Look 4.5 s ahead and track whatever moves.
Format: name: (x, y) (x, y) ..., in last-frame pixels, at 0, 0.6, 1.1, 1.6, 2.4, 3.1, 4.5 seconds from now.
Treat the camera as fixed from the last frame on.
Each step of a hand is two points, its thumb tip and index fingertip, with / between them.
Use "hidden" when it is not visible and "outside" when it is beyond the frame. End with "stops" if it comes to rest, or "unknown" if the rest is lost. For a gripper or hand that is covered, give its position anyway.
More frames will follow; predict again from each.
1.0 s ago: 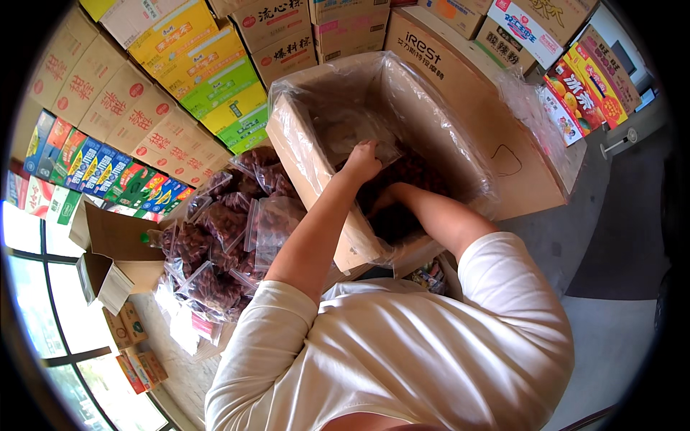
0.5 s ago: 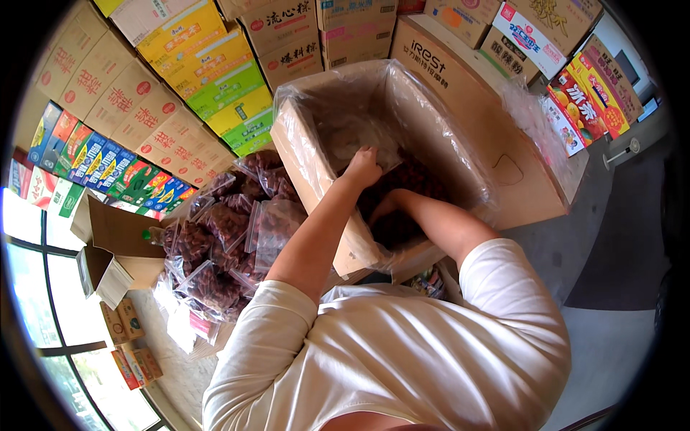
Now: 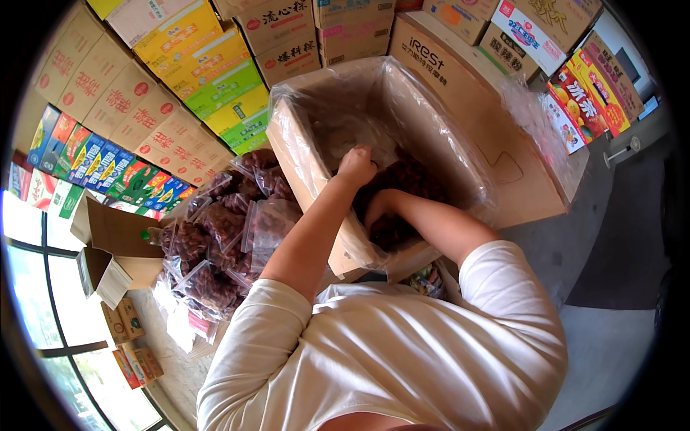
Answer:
right hand: (367, 239)/(371, 239) (377, 208)/(368, 206) (380, 136)/(375, 129) (370, 130)/(373, 129) (385, 118)/(383, 138) (354, 204)/(346, 196) (373, 241)/(375, 238)

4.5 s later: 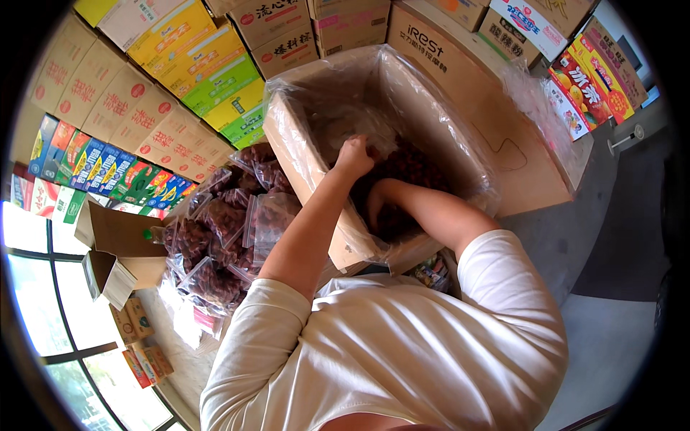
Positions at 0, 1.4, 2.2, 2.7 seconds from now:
handful of red dates: hidden (377, 120) (371, 137) hidden
right hand: (376, 232)/(378, 229) (377, 117)/(379, 110) (364, 133)/(367, 133) (362, 130)/(360, 137)

